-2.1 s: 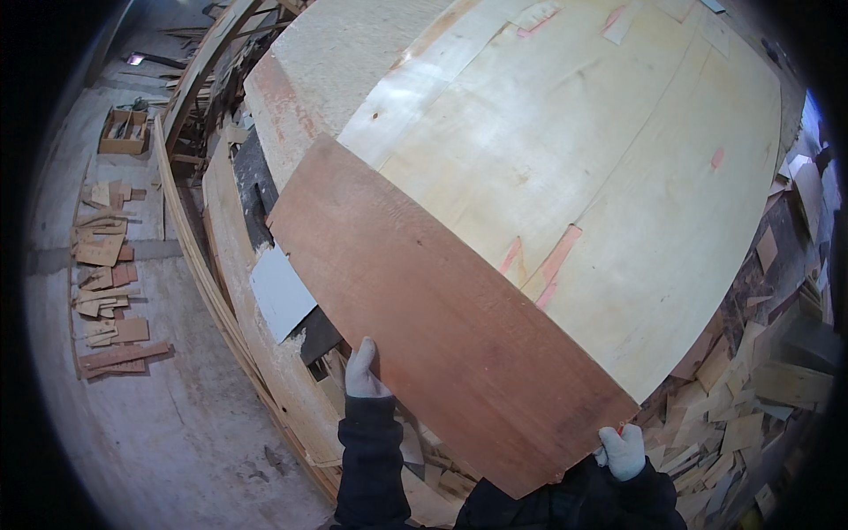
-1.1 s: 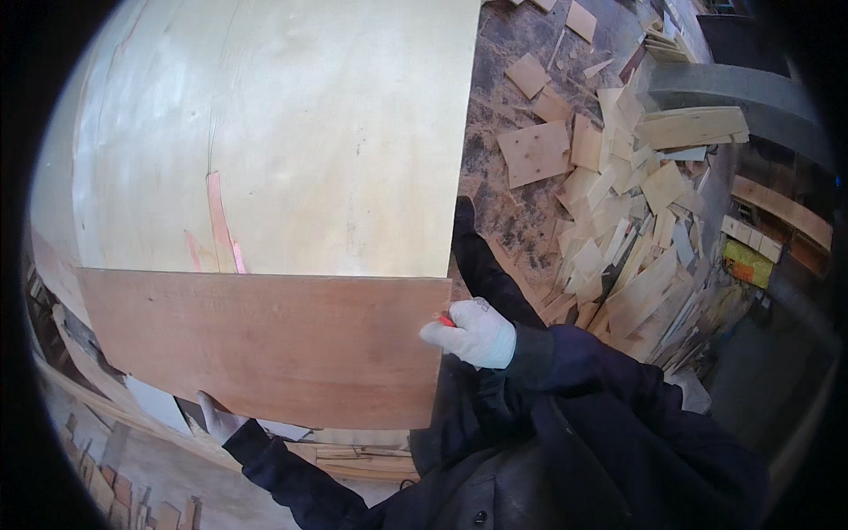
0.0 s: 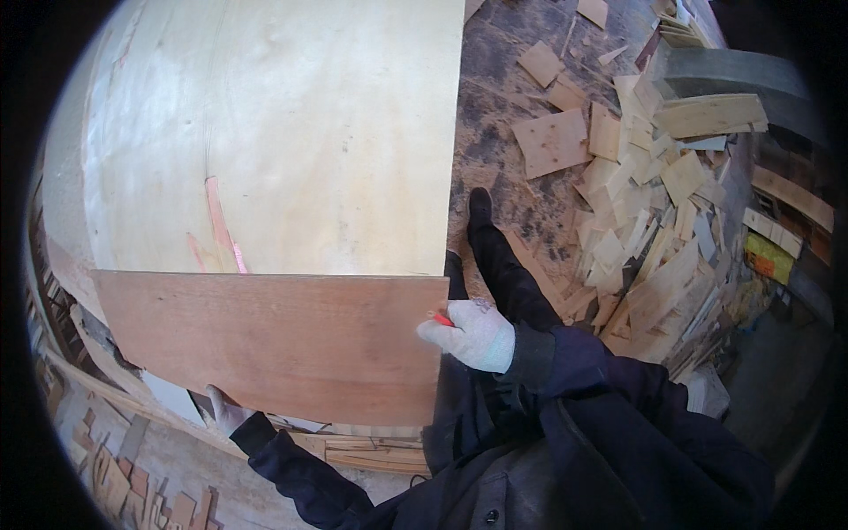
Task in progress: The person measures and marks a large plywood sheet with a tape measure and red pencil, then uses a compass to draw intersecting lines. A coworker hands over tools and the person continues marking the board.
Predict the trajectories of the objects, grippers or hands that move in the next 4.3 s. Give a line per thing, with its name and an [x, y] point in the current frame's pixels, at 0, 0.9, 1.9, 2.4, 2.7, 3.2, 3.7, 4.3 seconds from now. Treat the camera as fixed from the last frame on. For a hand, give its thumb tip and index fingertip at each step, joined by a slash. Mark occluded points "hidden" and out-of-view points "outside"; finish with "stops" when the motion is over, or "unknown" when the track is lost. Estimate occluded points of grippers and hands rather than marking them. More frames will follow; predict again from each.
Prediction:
reddish-brown plywood board: [269, 347] [229, 354] [171, 393] [174, 366] stops
red pencil: [443, 319] [469, 308] [471, 301] [445, 300] [431, 299] [439, 296] stops
left hand: [206, 388]/[211, 369] [223, 384]/[215, 363] [182, 311]/[167, 297] [123, 294]/[122, 293] unknown
right hand: [425, 330]/[440, 331] [448, 316]/[462, 329] [450, 312]/[461, 325] [420, 321]/[441, 333] [408, 305]/[433, 318] [416, 308]/[436, 321] stops

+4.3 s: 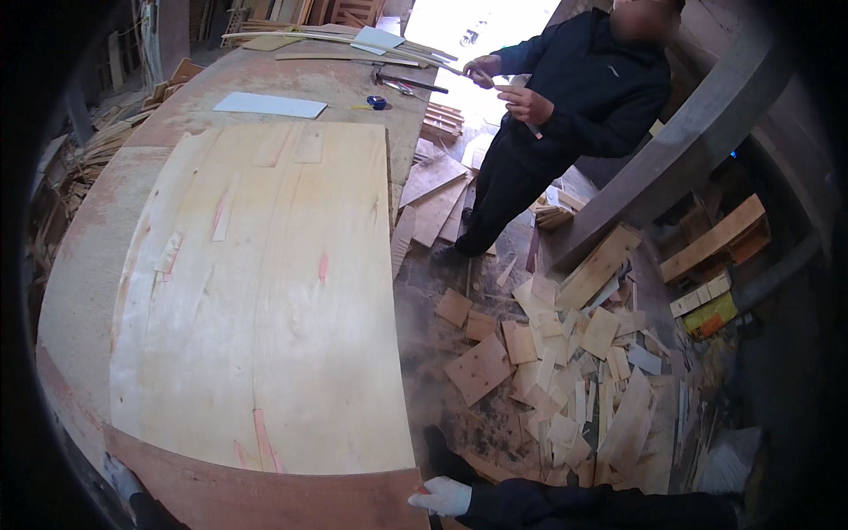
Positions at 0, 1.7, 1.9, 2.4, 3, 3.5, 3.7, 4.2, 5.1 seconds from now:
red pencil: [423, 489] [496, 315] [500, 300] [510, 246] [521, 227] [524, 221] [524, 219] [527, 209] [525, 197]
left hand: [111, 454]/[104, 452] [206, 461]/[191, 465] [201, 429]/[187, 430] [434, 118]/[428, 117] [455, 63]/[450, 72] [478, 37]/[471, 43] [476, 32]/[473, 40] [489, 30]/[492, 33] [446, 15]/[449, 24]
right hand: [407, 499]/[427, 507] [485, 319]/[480, 329] [491, 301]/[484, 312] [503, 246]/[496, 252] [511, 224]/[507, 229] [517, 219]/[510, 224] [517, 217]/[510, 223] [520, 207]/[514, 214] [518, 197]/[511, 204]

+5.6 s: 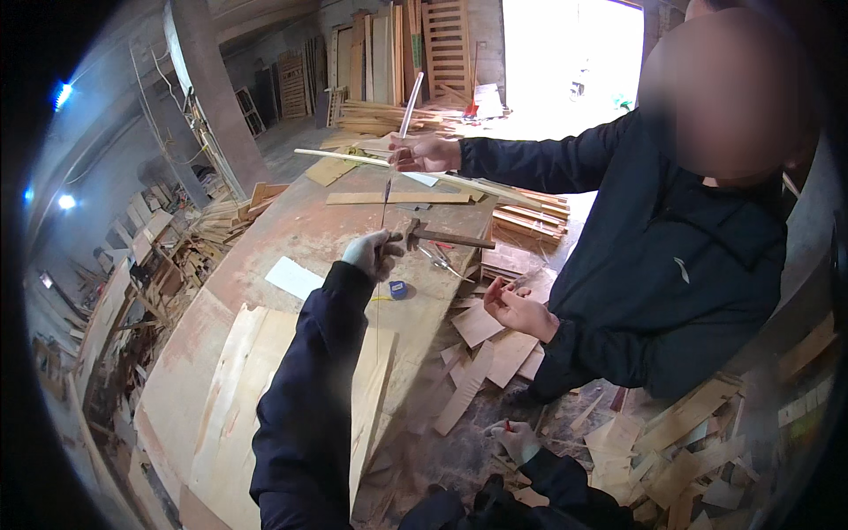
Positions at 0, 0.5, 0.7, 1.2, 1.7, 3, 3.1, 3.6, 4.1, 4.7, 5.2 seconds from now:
red pencil: [507, 427] [447, 303] [421, 252] [372, 368] [366, 368] [344, 399] [345, 402] [365, 387] [353, 430] [348, 450] [354, 461]
tan fishing float with striped tip: [387, 195] [359, 284] [348, 319] [356, 369] [357, 375] [300, 425] [297, 425] [253, 429] [304, 460] [315, 438] [338, 462]
dark blue fishing float with striped tip: [388, 189] [354, 278] [340, 312] [353, 355] [355, 355] [323, 396] [324, 399] [340, 385] [327, 422] [322, 444] [330, 454]
left hand: [384, 230]/[398, 237] [351, 329]/[365, 338] [339, 359]/[353, 367] [349, 398]/[360, 405] [347, 400]/[357, 408] [307, 423]/[306, 410] [304, 423]/[306, 411] [260, 433]/[268, 434] [292, 463]/[293, 462] [306, 435]/[310, 429] [315, 449]/[311, 432]
right hand: [493, 424]/[485, 431] [436, 256]/[429, 274] [408, 252]/[403, 268] [361, 371]/[359, 381] [352, 374]/[354, 381] [333, 396]/[327, 404] [333, 399]/[327, 407] [350, 392]/[349, 400] [344, 436]/[354, 437] [339, 459]/[345, 468] [345, 468]/[346, 477]

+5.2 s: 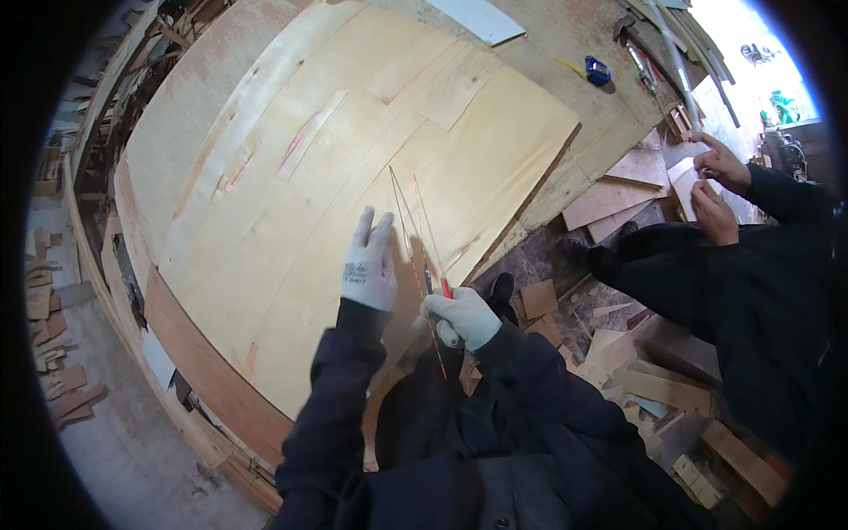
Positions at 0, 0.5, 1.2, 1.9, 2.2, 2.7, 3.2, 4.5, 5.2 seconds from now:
red pencil: [448, 291] [447, 301] [493, 126] [402, 71] [401, 82] [396, 81] [390, 83] [375, 68] [375, 76]
tan fishing float with striped tip: [419, 284] [418, 285] [350, 86] [361, 76] [363, 78] [363, 68] [357, 65] [346, 66] [344, 70]
dark blue fishing float with striped tip: [428, 280] [424, 287] [467, 107] [380, 66] [378, 75] [375, 76] [370, 72] [355, 63] [356, 70]
left hand: [383, 248]/[388, 217] [396, 256]/[411, 225] [360, 90]/[374, 88] [366, 76]/[377, 78] [370, 82]/[380, 85] [369, 70]/[382, 72] [362, 66]/[378, 69] [352, 70]/[368, 73] [353, 74]/[365, 75]
right hand: [428, 298]/[425, 315] [426, 310]/[426, 326] [468, 136]/[463, 154] [383, 79]/[389, 88] [384, 86]/[389, 98] [382, 86]/[388, 97] [375, 85]/[375, 97] [362, 76]/[362, 91] [361, 82]/[371, 101]

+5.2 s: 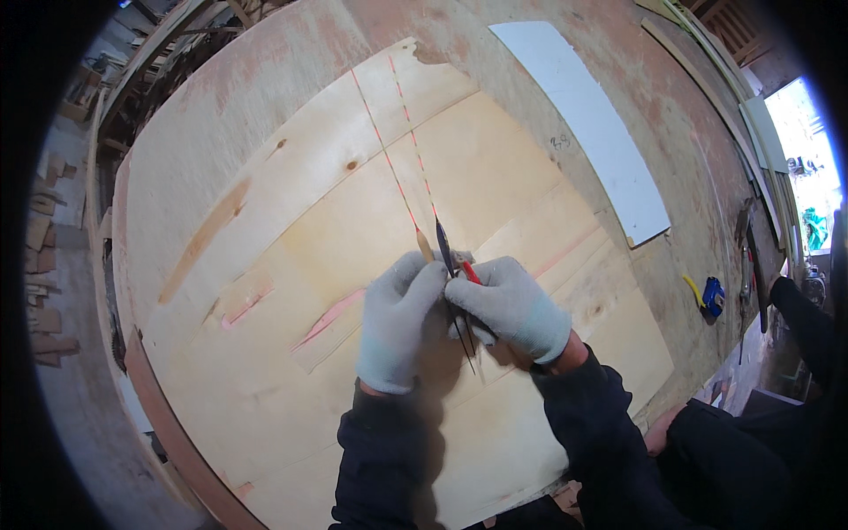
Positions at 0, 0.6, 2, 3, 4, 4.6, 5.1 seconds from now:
red pencil: [472, 274] [464, 289] [432, 338] [431, 332] [428, 340] [429, 338] [431, 333]
tan fishing float with striped tip: [424, 245] [396, 245] [350, 257] [379, 253] [366, 258] stops
dark blue fishing float with striped tip: [444, 246] [405, 241] [359, 257] [387, 241] [372, 249] stops
left hand: [440, 266]/[457, 266] [413, 260]/[439, 258] [341, 251]/[379, 231] [385, 268]/[417, 252] [359, 258]/[394, 242] [365, 261]/[398, 243] [351, 255]/[392, 242]
right hand: [448, 283]/[455, 316] [444, 300]/[446, 326] [411, 352]/[424, 376] [411, 351]/[420, 371] [405, 347]/[419, 374] stops

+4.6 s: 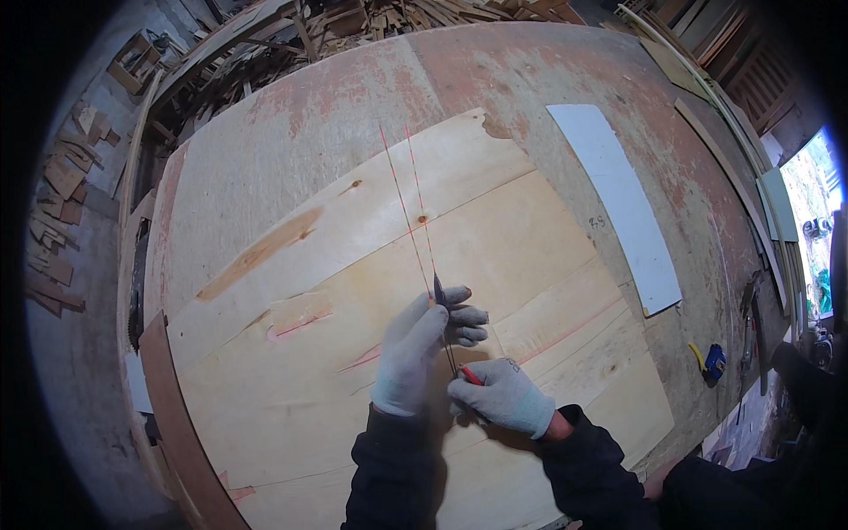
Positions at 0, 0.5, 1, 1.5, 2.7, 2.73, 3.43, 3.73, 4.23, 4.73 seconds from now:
red pencil: [472, 378] [475, 373] [481, 368] [481, 369] [476, 373] [476, 373] [505, 334] [496, 336] stops
tan fishing float with striped tip: [433, 303] [432, 302] [442, 301] [442, 299] [423, 293] [423, 293] [263, 245] [305, 231] [327, 233] [326, 238]
dark blue fishing float with striped tip: [440, 294] [437, 292] [447, 283] [447, 286] [430, 290] [430, 290] [260, 231] [309, 221] [332, 225] [333, 231]
left hand: [438, 305]/[462, 294] [424, 297]/[455, 292] [425, 300]/[454, 298] [438, 306]/[458, 308] [422, 300]/[446, 294] [423, 300]/[446, 294] [275, 243]/[285, 221] [323, 227]/[321, 214] [347, 233]/[342, 219] [346, 238]/[343, 224]
right hand: [454, 382]/[459, 407] [454, 378]/[460, 402] [456, 375]/[462, 397] [455, 375]/[460, 396] [455, 382]/[456, 398] [455, 382]/[457, 398] [483, 340]/[475, 355] [480, 347]/[470, 360] stops

